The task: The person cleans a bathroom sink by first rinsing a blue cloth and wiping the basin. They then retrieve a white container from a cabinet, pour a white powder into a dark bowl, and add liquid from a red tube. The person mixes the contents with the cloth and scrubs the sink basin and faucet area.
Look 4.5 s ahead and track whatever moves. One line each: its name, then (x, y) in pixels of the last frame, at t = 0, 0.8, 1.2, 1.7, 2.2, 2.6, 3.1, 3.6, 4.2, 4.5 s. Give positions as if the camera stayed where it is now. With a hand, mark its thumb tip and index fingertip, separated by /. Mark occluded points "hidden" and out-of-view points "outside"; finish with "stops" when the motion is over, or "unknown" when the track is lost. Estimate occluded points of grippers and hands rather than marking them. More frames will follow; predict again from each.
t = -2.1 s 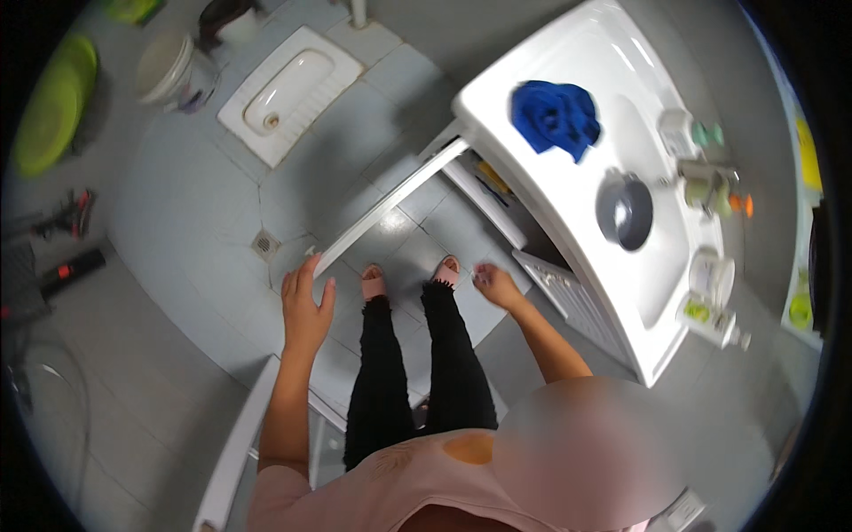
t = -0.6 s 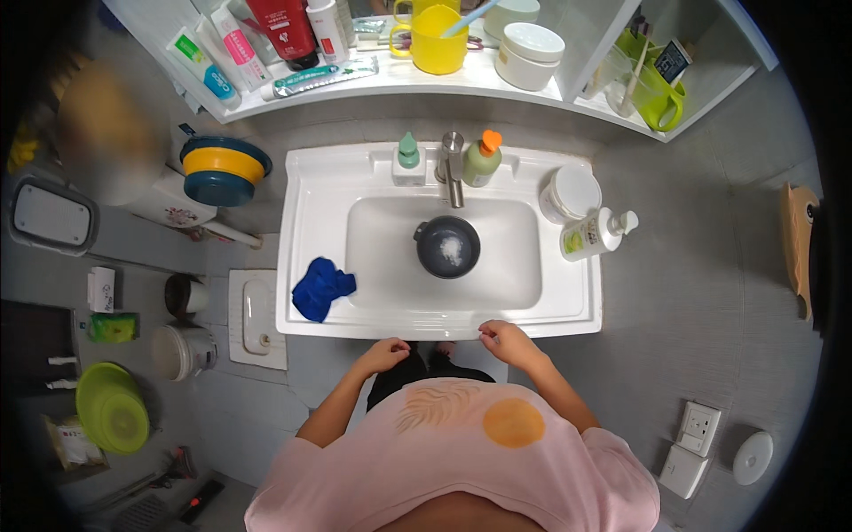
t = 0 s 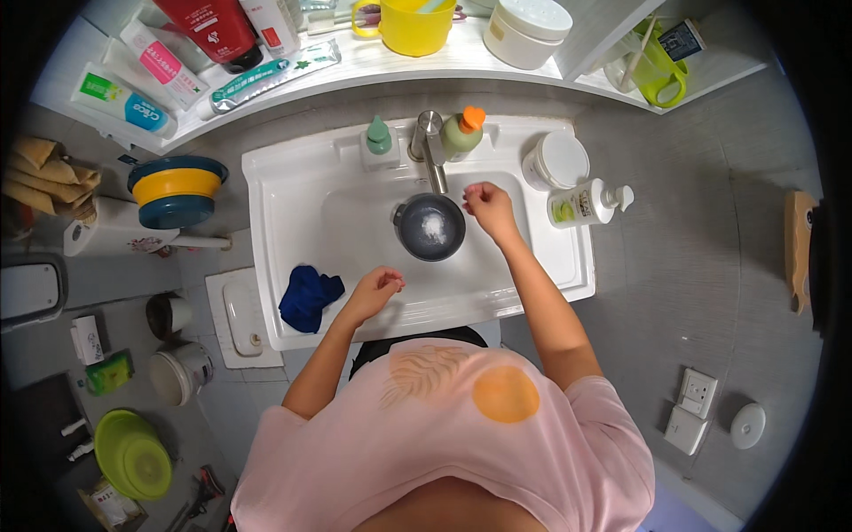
red tube with black cap: (213, 27) (213, 27) (213, 27) (207, 14) (142, 86) (331, 249) (359, 284) (364, 265) (371, 264) (372, 261)
left hand: (397, 282)/(400, 278) (389, 289)/(391, 284) (253, 194)/(242, 183) (236, 23)/(173, 17) (174, 56)/(123, 69) (333, 249)/(319, 233) (371, 269)/(386, 270) (375, 256)/(383, 259) (369, 255)/(382, 249) (381, 246)/(386, 242)
right hand: (468, 189)/(466, 194) (445, 144)/(438, 148) (458, 194)/(447, 194) (489, 237)/(480, 238) (480, 240)/(473, 238) (415, 249)/(407, 221) (423, 256)/(415, 247) (433, 269)/(417, 248) (429, 246)/(417, 241) (435, 260)/(437, 245)

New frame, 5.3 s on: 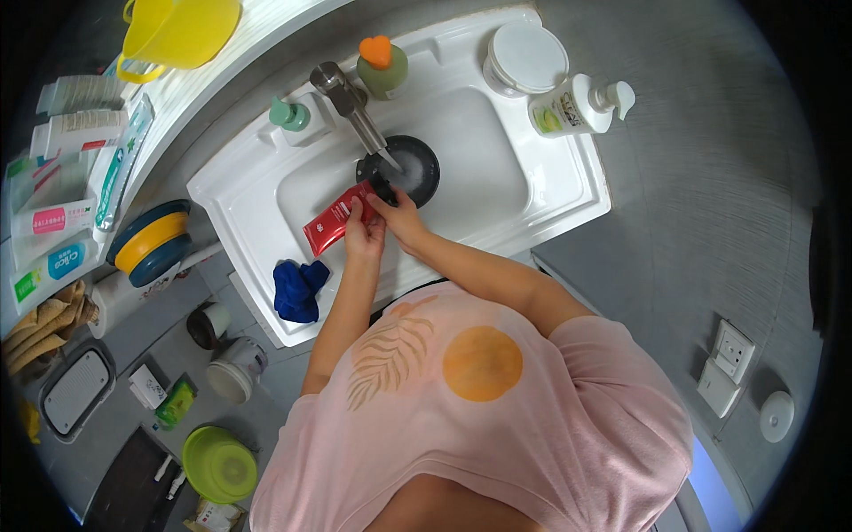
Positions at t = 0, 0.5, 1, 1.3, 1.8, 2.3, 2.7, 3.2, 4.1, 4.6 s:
red tube with black cap: (345, 214) (340, 210) (338, 203) (338, 202) (336, 198) (336, 199) (336, 199) (308, 228) (297, 286) (232, 306)
left hand: (354, 198)/(360, 194) (355, 194)/(358, 192) (353, 189)/(351, 189) (354, 189)/(352, 189) (353, 186)/(348, 186) (353, 188)/(350, 187) (353, 187)/(349, 186) (323, 213)/(318, 212) (303, 270)/(298, 265) (243, 294)/(223, 272)
right hand: (371, 195)/(373, 187) (372, 194)/(373, 188) (398, 195)/(403, 179) (398, 184)/(398, 175) (398, 183)/(398, 175) (398, 184)/(397, 175) (399, 186)/(398, 175) (415, 173)/(412, 166) (414, 149)/(403, 139) (381, 172)/(362, 145)

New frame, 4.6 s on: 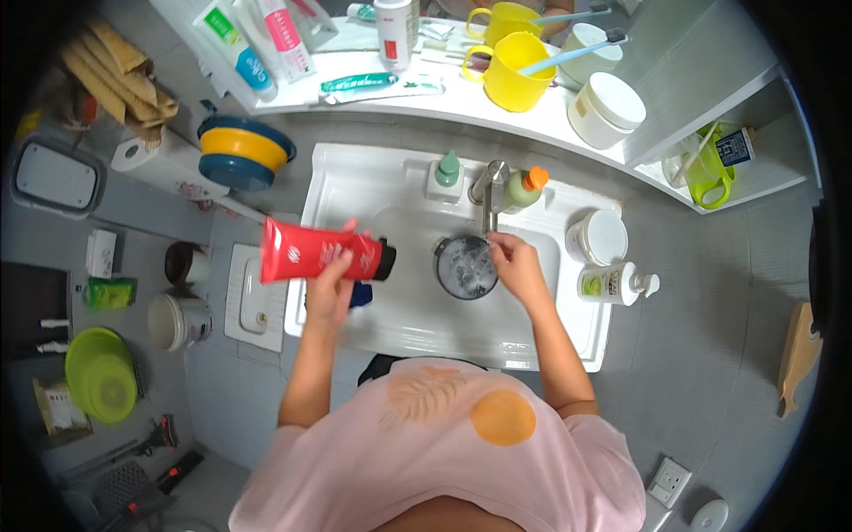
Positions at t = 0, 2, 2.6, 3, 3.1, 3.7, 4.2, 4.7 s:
red tube with black cap: (325, 253) outside outside (331, 11) (335, 14) hidden hidden hidden
left hand: (347, 252)/(339, 224) (365, 14)/outside (363, 34)/(287, 6) (358, 36)/(295, 13) (359, 40)/(298, 16) (320, 256)/(320, 248) (305, 326)/(306, 318) (314, 329)/(316, 321)
right hand: (492, 252)/(490, 227) (487, 300)/(485, 290) (484, 310)/(480, 299) (484, 318)/(479, 307) (483, 319)/(479, 309) (491, 275)/(488, 271) (470, 259)/(472, 251) (472, 267)/(473, 261)

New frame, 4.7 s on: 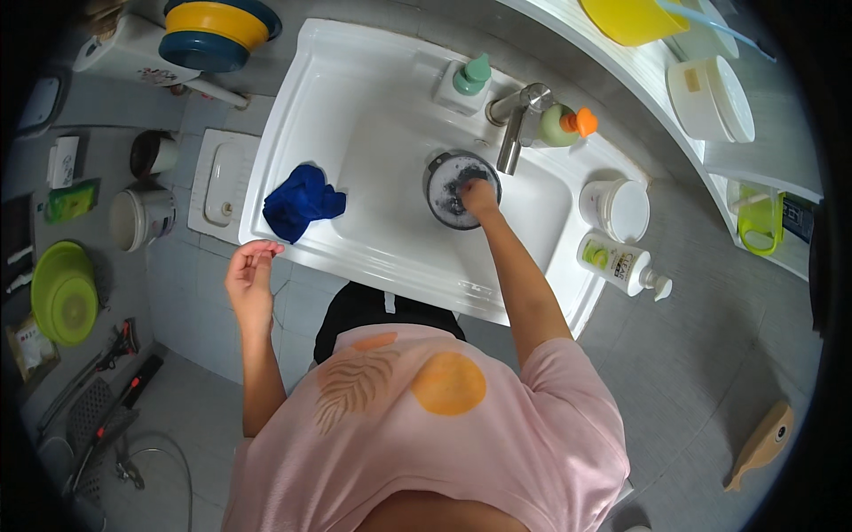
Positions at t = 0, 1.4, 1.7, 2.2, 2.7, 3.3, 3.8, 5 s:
blue cloth: (301, 201) (535, 238) (502, 210) (487, 189) (466, 187) (469, 186) (474, 195) (464, 202)
left hand: (266, 252)/(269, 243) (489, 215)/(487, 191) (466, 178)/(460, 158) (480, 173)/(478, 162) (458, 205)/(459, 197) (464, 200)/(469, 190) (461, 208)/(463, 180) (463, 186)/(465, 193)
right hand: (464, 189)/(466, 183) (557, 255)/(567, 223) (543, 210)/(549, 195) (521, 196)/(529, 197) (461, 204)/(465, 193) (474, 196)/(480, 194) (493, 207)/(503, 202) (482, 205)/(481, 205)

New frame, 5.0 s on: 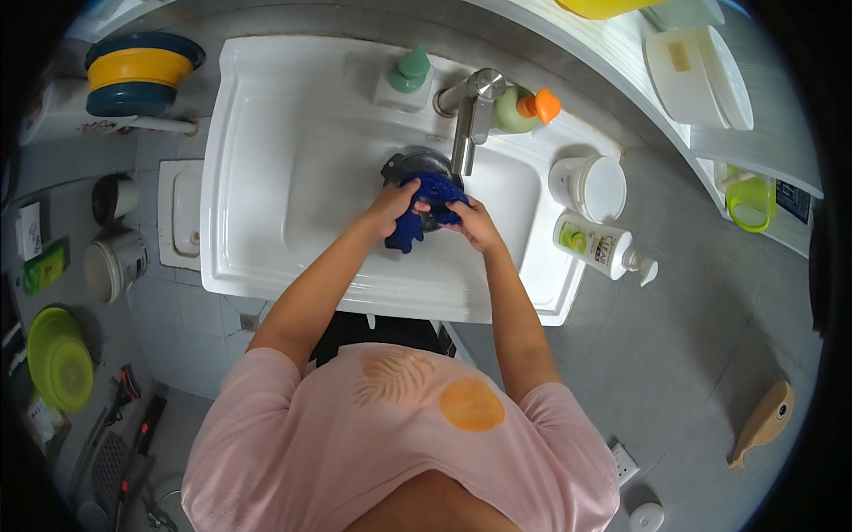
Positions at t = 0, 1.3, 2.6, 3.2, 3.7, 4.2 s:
blue cloth: (425, 203) (415, 205) (427, 200) (403, 187) (428, 213) (410, 182)
left hand: (421, 187)/(425, 192) (407, 175)/(411, 180) (418, 186)/(424, 175) (411, 186)/(420, 189) (426, 191)/(425, 191) (384, 183)/(393, 186)
right hand: (445, 202)/(445, 201) (426, 186)/(430, 178) (443, 217)/(443, 211) (402, 206)/(410, 198) (447, 196)/(458, 185) (422, 203)/(425, 179)

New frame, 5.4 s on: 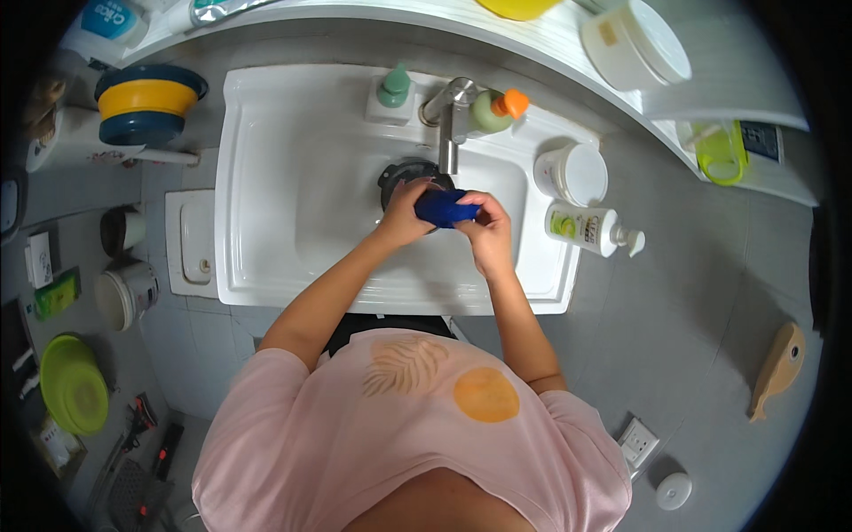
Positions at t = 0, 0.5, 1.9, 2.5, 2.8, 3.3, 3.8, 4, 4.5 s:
blue cloth: (445, 207) (450, 206) (422, 193) (512, 218) (489, 215) (427, 187) (331, 263) (312, 285) (285, 289)
left hand: (435, 219)/(434, 182) (450, 181)/(459, 172) (438, 175)/(423, 181) (517, 138)/(530, 143) (505, 156)/(517, 153) (430, 174)/(418, 165) (311, 249)/(305, 243) (290, 272)/(287, 266) (263, 272)/(263, 267)
right hand: (458, 221)/(461, 199) (447, 214)/(439, 189) (413, 225)/(423, 221) (546, 211)/(505, 233) (466, 226)/(466, 230) (405, 214)/(413, 202) (436, 216)/(439, 209) (437, 214)/(435, 211) (450, 222)/(449, 218)

